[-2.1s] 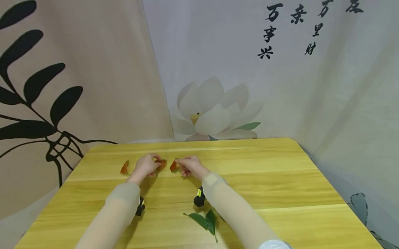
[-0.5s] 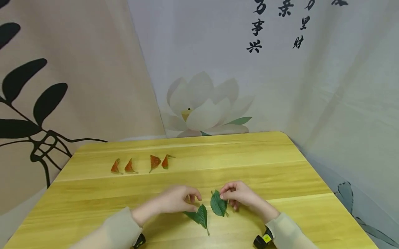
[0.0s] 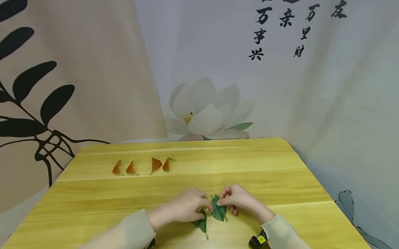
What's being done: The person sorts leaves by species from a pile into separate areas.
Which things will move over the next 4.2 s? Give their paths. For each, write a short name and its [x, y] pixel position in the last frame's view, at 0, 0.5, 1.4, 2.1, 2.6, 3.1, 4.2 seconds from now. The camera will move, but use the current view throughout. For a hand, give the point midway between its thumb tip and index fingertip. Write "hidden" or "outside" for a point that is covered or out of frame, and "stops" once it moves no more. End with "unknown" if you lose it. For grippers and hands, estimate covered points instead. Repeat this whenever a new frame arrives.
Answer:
small dark green leaf: [203, 221] [202, 223] [205, 199] [205, 183] [208, 166] [207, 167] [206, 172]
broad dark green leaf: [218, 208] [217, 209] [221, 204] [222, 202] stops
left hand: [204, 216] [201, 220] [201, 199] [204, 182] [206, 166] [204, 167] [202, 172]
right hand: [215, 202] [215, 205] [217, 197] stops

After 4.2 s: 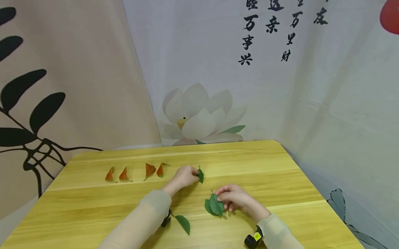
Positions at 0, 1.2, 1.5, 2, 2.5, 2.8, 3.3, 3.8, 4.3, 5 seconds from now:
broad dark green leaf: [216, 204] [220, 194] [220, 181] [220, 175] stops
left hand: [196, 176] [200, 177] [201, 177] [201, 176] [201, 175] [201, 174] [197, 174] [189, 203] [180, 220] [182, 224]
right hand: [212, 197] [217, 189] [218, 177] [218, 170] [217, 169] [218, 168] [221, 167] [213, 196] [209, 205] [210, 206]

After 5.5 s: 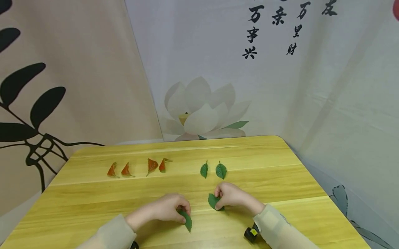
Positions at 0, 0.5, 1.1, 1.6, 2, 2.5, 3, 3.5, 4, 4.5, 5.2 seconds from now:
narrow green leaf: [186, 219] [187, 220] [187, 221] [194, 199] [210, 182] [221, 171] [229, 164] [235, 163] [233, 167] stops
oval lighter green leaf: [215, 202] [214, 202] [216, 193] [223, 194] [233, 191] [235, 194] [235, 195] [235, 195] [235, 195] [234, 194] [249, 181]
left hand: [184, 219] [184, 219] [182, 218] [188, 198] [204, 183] [216, 172] [225, 164] [230, 162] [229, 167] stops
right hand: [212, 203] [212, 203] [217, 197] [222, 199] [233, 197] [233, 199] [234, 200] [234, 199] [234, 199] [233, 198] [245, 184]

